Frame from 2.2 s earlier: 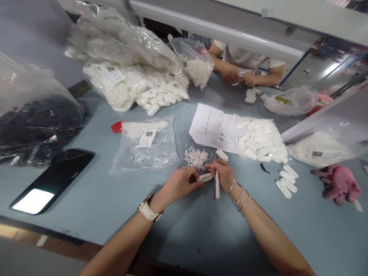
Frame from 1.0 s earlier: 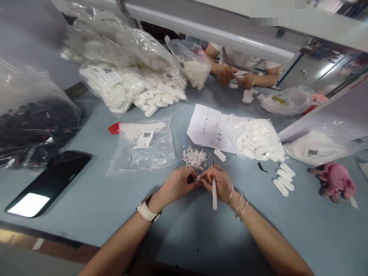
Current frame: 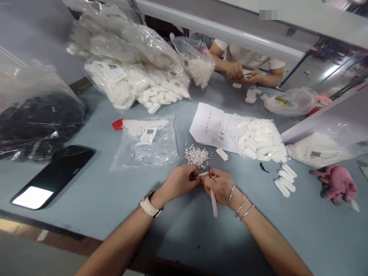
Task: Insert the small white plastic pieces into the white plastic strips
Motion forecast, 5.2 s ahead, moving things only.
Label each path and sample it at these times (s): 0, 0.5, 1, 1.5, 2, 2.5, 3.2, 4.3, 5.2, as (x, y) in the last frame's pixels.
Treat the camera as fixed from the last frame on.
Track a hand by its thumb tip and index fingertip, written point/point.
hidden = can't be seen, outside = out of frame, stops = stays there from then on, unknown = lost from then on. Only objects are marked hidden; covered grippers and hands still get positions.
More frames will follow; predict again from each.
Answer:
white pen-shaped pick tool: (213, 199) (220, 177) (217, 177) (217, 178) (222, 187) (216, 193) (216, 196) (216, 180) (224, 181)
right hand: (205, 183)/(203, 190) (213, 164)/(217, 171) (209, 165)/(212, 171) (209, 165)/(214, 171) (209, 172)/(218, 178) (209, 178)/(208, 186) (209, 180)/(206, 184) (210, 166)/(211, 171) (208, 174)/(219, 173)

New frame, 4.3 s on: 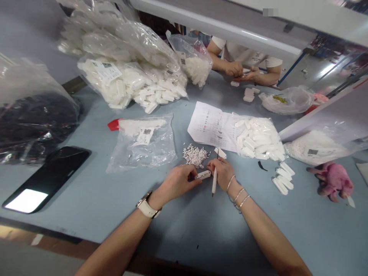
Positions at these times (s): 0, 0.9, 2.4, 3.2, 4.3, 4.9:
white pen-shaped pick tool: (215, 179) (223, 180) (221, 173) (214, 181) (225, 176) (222, 185)
right hand: (209, 165)/(209, 171) (207, 174)/(217, 172) (206, 172)/(215, 168) (209, 170)/(211, 174) (210, 168)/(223, 168) (209, 173)/(219, 176)

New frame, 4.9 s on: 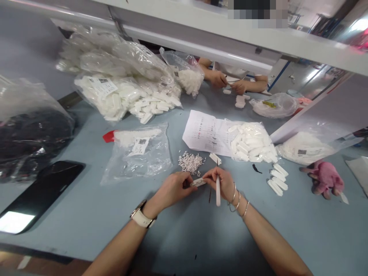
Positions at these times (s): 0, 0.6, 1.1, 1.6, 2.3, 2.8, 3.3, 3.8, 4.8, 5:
white pen-shaped pick tool: (218, 189) (213, 193) (213, 197) (210, 189) (214, 185) (221, 183) (220, 183) (219, 186) (214, 193) (213, 194)
right hand: (204, 178)/(215, 181) (203, 181)/(210, 187) (206, 184)/(205, 189) (209, 179)/(207, 184) (209, 174)/(214, 178) (206, 175)/(218, 176) (208, 174)/(219, 176) (207, 175)/(218, 178) (205, 180)/(213, 187) (205, 180)/(209, 188)

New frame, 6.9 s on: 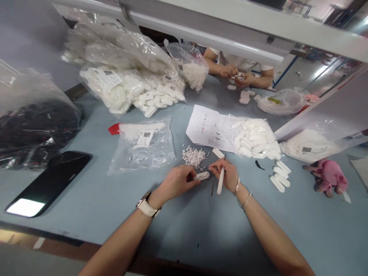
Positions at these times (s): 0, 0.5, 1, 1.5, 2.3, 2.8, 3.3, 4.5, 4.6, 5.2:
white pen-shaped pick tool: (221, 179) (217, 187) (218, 190) (218, 189) (217, 179) (224, 179) (222, 182) (217, 181) (214, 182) (223, 179)
right hand: (210, 168)/(219, 174) (210, 174)/(213, 181) (212, 176)/(205, 176) (212, 176)/(213, 183) (211, 167)/(215, 172) (209, 170)/(220, 173) (209, 174)/(219, 176) (209, 168)/(214, 174) (207, 169)/(211, 176) (210, 170)/(221, 171)

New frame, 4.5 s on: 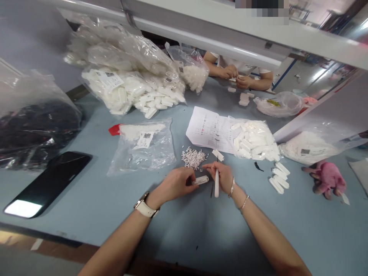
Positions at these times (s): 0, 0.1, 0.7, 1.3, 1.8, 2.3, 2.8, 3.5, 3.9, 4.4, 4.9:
white slotted plastic strip: (201, 180) (201, 181) (200, 178) (200, 177) stops
white pen-shaped pick tool: (217, 182) (213, 183) (222, 181) (220, 185) (217, 188) (214, 188) (217, 182) (218, 188) (221, 185) (218, 188) (215, 191)
left hand: (196, 184)/(191, 183) (195, 184)/(191, 183) (195, 181)/(191, 181) (195, 181)/(191, 181) (196, 179)/(191, 180) stops
right hand: (208, 169)/(214, 176) (207, 170)/(211, 177) (210, 171)/(220, 172) (209, 173)/(218, 177) (204, 178)/(215, 182) (205, 177)/(212, 181) (203, 178)/(217, 176) (207, 172)/(217, 181) (208, 172)/(218, 179) (208, 172)/(215, 180) (207, 175)/(205, 183)

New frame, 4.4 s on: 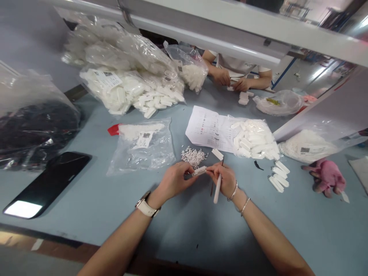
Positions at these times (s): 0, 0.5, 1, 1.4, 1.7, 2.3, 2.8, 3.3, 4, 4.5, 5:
white slotted plastic strip: (199, 171) (199, 173) (200, 173) (199, 172) (201, 175) (204, 178) stops
white pen-shaped pick tool: (218, 187) (214, 190) (214, 191) (215, 192) (216, 193) (211, 197) (213, 198) (219, 196) (213, 203) (217, 197) (237, 179)
left hand: (196, 175)/(191, 176) (198, 177)/(192, 178) (197, 176)/(191, 178) (197, 176)/(191, 178) (198, 178)/(193, 179) (200, 181)/(195, 182) stops
right hand: (208, 171)/(214, 179) (206, 175)/(205, 182) (207, 175)/(206, 181) (207, 175)/(205, 179) (210, 177)/(208, 184) (205, 181)/(208, 188) (207, 183)/(208, 191) (213, 178)/(214, 187) (205, 186)/(206, 194) (209, 180)/(213, 187) (231, 168)/(220, 176)

